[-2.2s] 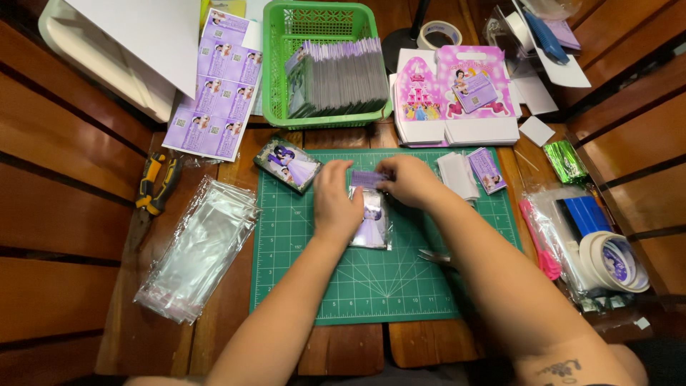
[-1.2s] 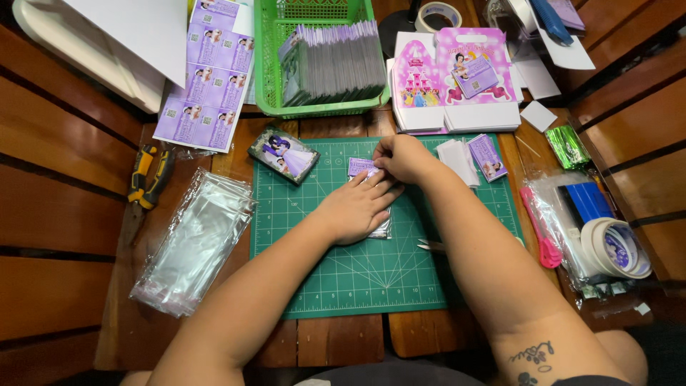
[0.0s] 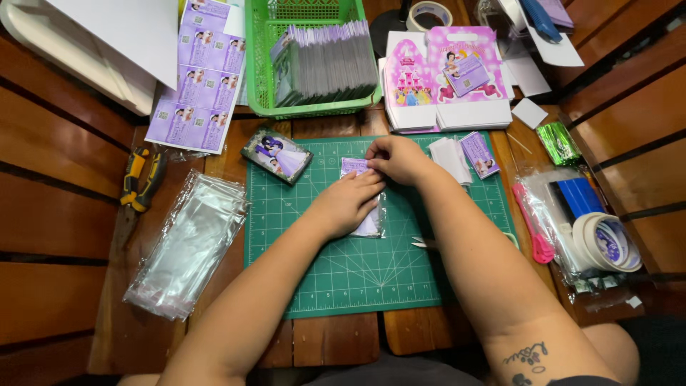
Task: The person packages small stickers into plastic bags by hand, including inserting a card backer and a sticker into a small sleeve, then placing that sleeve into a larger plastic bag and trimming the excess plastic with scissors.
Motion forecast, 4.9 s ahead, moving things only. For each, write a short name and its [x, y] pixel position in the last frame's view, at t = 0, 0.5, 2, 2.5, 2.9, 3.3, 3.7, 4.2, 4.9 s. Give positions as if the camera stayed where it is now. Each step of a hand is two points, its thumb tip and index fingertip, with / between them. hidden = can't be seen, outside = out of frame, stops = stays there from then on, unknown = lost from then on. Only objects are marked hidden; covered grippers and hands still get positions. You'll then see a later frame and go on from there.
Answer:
bagged picture card with purple header: [363, 199] [364, 198] [364, 199] [373, 173] [354, 158] [353, 80] [287, 71] [277, 72] [275, 77]
left hand: [380, 204]/[387, 186] [385, 231]/[393, 201] [400, 241]/[389, 184] [365, 198]/[346, 165] [350, 183]/[345, 168] [346, 180]/[333, 158] [352, 196]/[344, 166] [341, 201]/[347, 186] [344, 198]/[343, 194]
right hand: [368, 164]/[366, 160] [368, 167]/[366, 162] [368, 168]/[366, 162] [385, 155]/[385, 150] [366, 184]/[364, 159] [357, 119]/[367, 82] [286, 82]/[287, 68] [262, 73]/[259, 53] [263, 78]/[263, 53]

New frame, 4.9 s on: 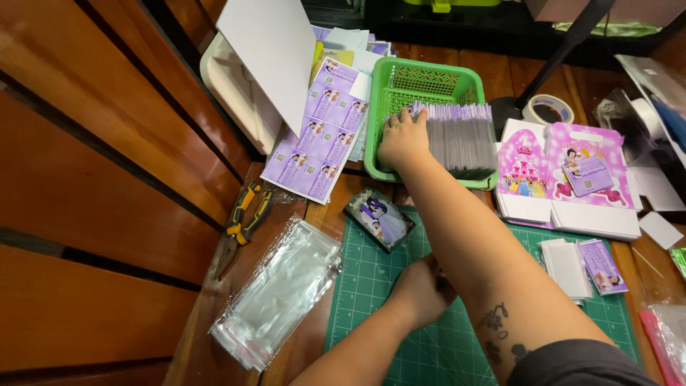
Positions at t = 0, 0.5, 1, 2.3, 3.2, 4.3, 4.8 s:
scissors with pale green handles: [559, 371] [559, 371] [559, 371] outside outside stops
clear plastic bag: hidden hidden hidden [278, 279] [295, 270] [484, 283] [477, 289]
left hand: [455, 284]/[451, 277] [454, 286]/[451, 282] [460, 283]/[460, 268] [297, 245]/[290, 239] [287, 220]/[296, 223] [439, 266]/[427, 247] [434, 272]/[423, 257]
right hand: [382, 141]/[384, 118] [383, 144]/[382, 120] [414, 214]/[411, 200] outside [639, 309]/[650, 291] [544, 281]/[548, 264] [548, 295]/[559, 279]

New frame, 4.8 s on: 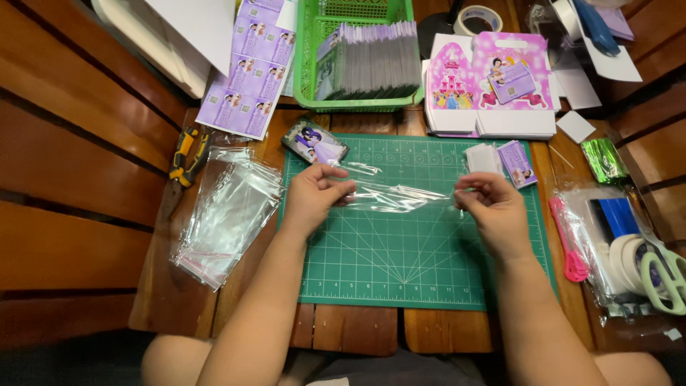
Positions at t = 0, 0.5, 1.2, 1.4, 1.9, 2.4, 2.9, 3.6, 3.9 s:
clear plastic bag: [394, 195] [374, 207] [388, 204] stops
left hand: [354, 185]/[345, 174] [396, 211]/[395, 199] [405, 220]/[404, 204] stops
right hand: [456, 192]/[464, 176] [429, 214]/[429, 189] [443, 222]/[441, 203] [445, 220]/[442, 202] [447, 220]/[444, 202] [447, 220]/[444, 202] [448, 220]/[444, 201] [464, 211]/[458, 192] [490, 200]/[487, 190]

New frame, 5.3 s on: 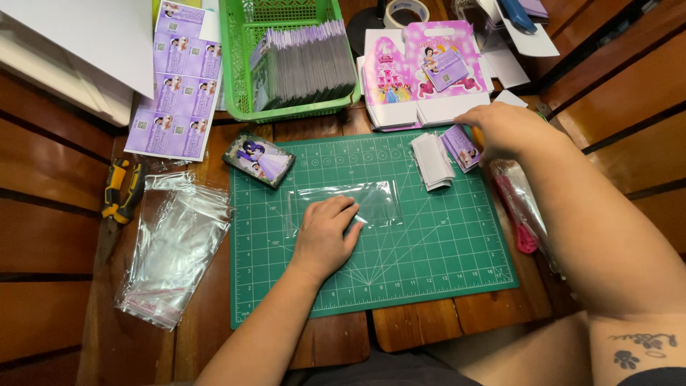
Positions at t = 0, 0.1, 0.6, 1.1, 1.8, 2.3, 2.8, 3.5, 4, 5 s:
folded purple header label: [462, 148] [464, 146] [404, 173] [372, 170] [312, 172] [342, 182] [354, 188] stops
left hand: [360, 225]/[358, 208] [360, 224]/[357, 206] [374, 178]/[378, 173] [364, 157]/[369, 156] [295, 162]/[298, 166] [330, 162]/[329, 160] [345, 170]/[345, 167] [349, 173]/[349, 170] stops
right hand: [486, 167]/[462, 122] [488, 166]/[465, 119] [416, 206]/[405, 131] [380, 206]/[377, 133] [384, 169]/[361, 115] [335, 158]/[332, 149] [350, 168]/[351, 164] [352, 171]/[354, 167] stops

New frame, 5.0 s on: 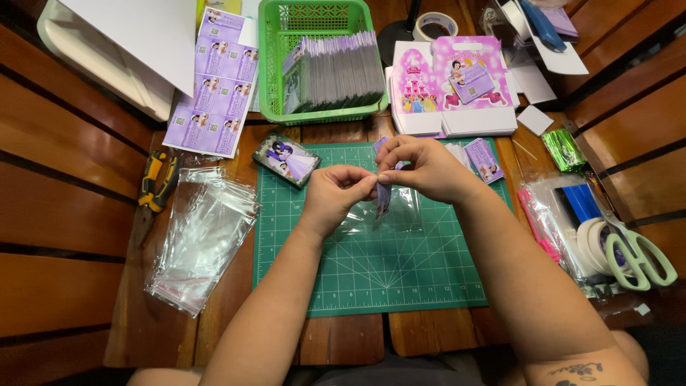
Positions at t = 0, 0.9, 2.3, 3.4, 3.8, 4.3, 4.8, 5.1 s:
left hand: [376, 179]/[376, 177] [374, 180]/[373, 178] [373, 180]/[374, 177] [375, 177]/[375, 176] [371, 165]/[373, 164] [376, 169]/[373, 168] [367, 170]/[368, 170] [370, 172]/[369, 168]
right hand: [378, 179]/[381, 175] [377, 178]/[379, 175] [378, 178]/[378, 175] [379, 176]/[380, 172] [371, 170]/[379, 164] [384, 162]/[385, 167] [401, 162]/[404, 168] [414, 163]/[403, 165]

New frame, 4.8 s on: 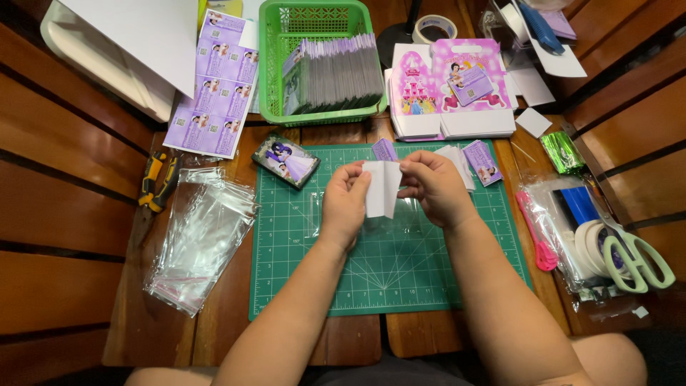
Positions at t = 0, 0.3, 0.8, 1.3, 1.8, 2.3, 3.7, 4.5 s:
folded purple header label: [382, 189] [374, 190] [402, 189] [482, 182] [466, 200] [420, 205] [414, 208] [414, 208]
left hand: [366, 172]/[367, 172] [369, 174]/[368, 170] [379, 180]/[384, 185] [396, 218]/[395, 208] [396, 226]/[397, 208] [394, 219]/[395, 205] [393, 220]/[391, 200] [393, 220]/[391, 201]
right hand: [400, 165]/[402, 170] [413, 165]/[402, 167] [413, 186]/[417, 176] [486, 177]/[507, 156] [470, 195]/[464, 183] [418, 206]/[413, 189] [412, 208]/[406, 193] [412, 208]/[406, 194]

